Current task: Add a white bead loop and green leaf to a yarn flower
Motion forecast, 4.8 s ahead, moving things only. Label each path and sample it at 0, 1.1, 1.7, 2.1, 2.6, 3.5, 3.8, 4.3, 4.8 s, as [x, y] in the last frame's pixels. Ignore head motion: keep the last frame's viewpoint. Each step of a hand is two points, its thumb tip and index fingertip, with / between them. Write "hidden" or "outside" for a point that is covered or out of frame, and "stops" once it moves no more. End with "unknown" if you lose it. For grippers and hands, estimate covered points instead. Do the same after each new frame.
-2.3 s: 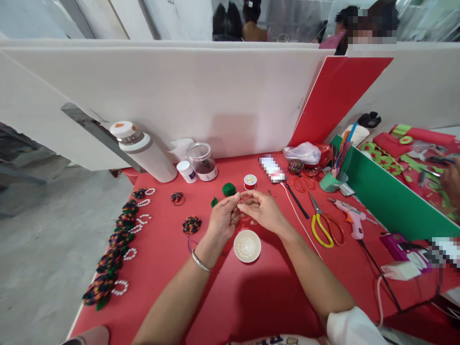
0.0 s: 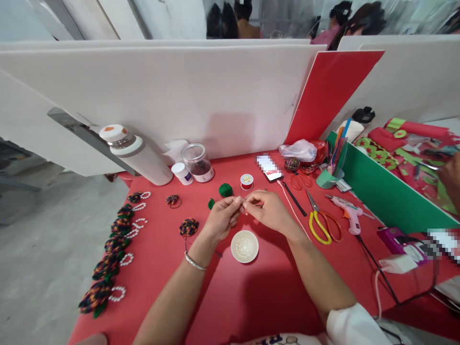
left hand: [243, 198]/[244, 206] [242, 198]/[241, 206] [242, 199]/[241, 207] [243, 199]/[240, 208] [239, 196]/[238, 203] [235, 194]/[240, 198] [239, 199]/[240, 196] [236, 195]/[237, 200] [238, 197]/[238, 201]

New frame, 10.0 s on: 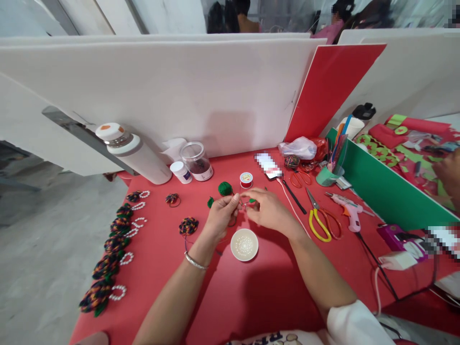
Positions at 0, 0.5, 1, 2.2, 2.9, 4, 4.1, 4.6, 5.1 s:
thin red cord strung with white beads: [243, 207] [251, 216] [251, 213] [241, 203] [242, 208] [255, 216] [255, 216] [256, 217] [244, 203]
left hand: [241, 194]/[240, 208] [233, 195]/[235, 195] [237, 196]/[240, 192] [239, 194]/[239, 201] [239, 193]/[238, 204] [233, 197]/[236, 192] [234, 198]/[236, 192] [236, 198]/[239, 193] [238, 195]/[237, 199]
right hand: [247, 209]/[239, 202] [246, 199]/[243, 205] [246, 199]/[246, 205] [243, 202]/[242, 208] [244, 209]/[236, 197] [246, 199]/[244, 202] [247, 198]/[244, 202] [248, 200]/[247, 204] [245, 202]/[245, 208]

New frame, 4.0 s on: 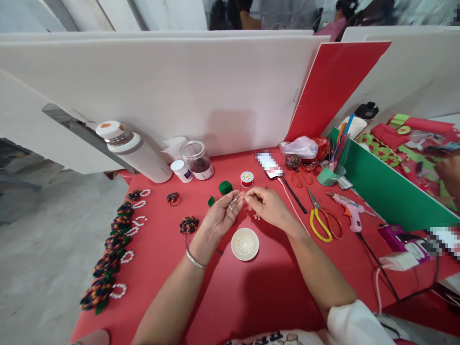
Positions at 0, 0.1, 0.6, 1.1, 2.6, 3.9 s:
thin red cord strung with white beads: [256, 216] [256, 216] [257, 216] [244, 202] [242, 203] [255, 217]
left hand: [233, 196]/[236, 191] [235, 198]/[237, 191] [236, 197]/[240, 192] [238, 195]/[237, 198] [238, 192]/[239, 201] [241, 194]/[241, 203]
right hand: [247, 198]/[245, 201] [248, 198]/[245, 201] [248, 199]/[247, 203] [246, 202]/[246, 207] [245, 204]/[246, 212] [249, 199]/[251, 208]

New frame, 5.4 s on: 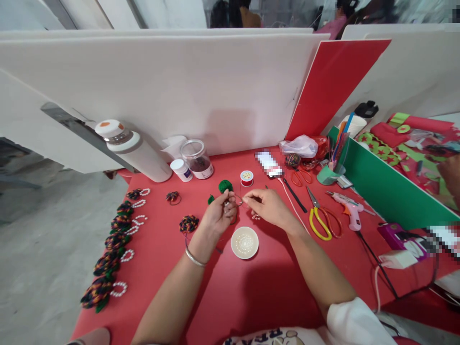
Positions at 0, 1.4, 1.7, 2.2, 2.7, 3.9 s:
thin red cord strung with white beads: [255, 216] [257, 218] [257, 218] [257, 218] [242, 205] [244, 208]
handful of white beads: [228, 204] [233, 206] [232, 207] [233, 207] [233, 209] [234, 212]
left hand: [232, 191]/[233, 196] [236, 189]/[239, 201] [236, 190]/[239, 203] [236, 189]/[238, 203] [236, 190]/[238, 203] [243, 193]/[242, 207]
right hand: [245, 199]/[243, 206] [248, 202]/[246, 208] [248, 202]/[246, 209] [247, 203]/[246, 210] [246, 204]/[248, 213] [248, 208]/[248, 214]

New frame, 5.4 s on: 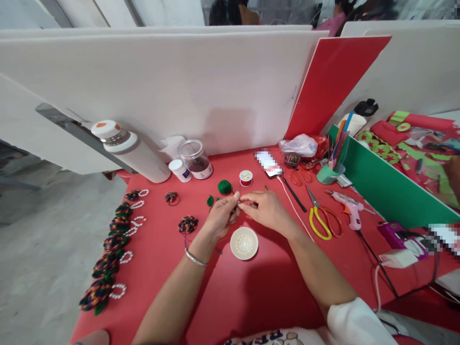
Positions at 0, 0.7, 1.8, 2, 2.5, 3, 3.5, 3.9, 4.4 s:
thin red cord strung with white beads: [240, 204] [244, 208] [255, 213] [256, 216] [258, 218] [243, 198] stops
left hand: [240, 192]/[239, 208] [241, 194]/[240, 205] [233, 197]/[236, 191] [233, 191]/[235, 198] [235, 194]/[234, 200] [233, 189]/[237, 201] [234, 188]/[236, 201] [235, 193]/[234, 203] [237, 198]/[236, 199]
right hand: [240, 204]/[239, 205] [246, 202]/[244, 208] [247, 198]/[242, 202] stops

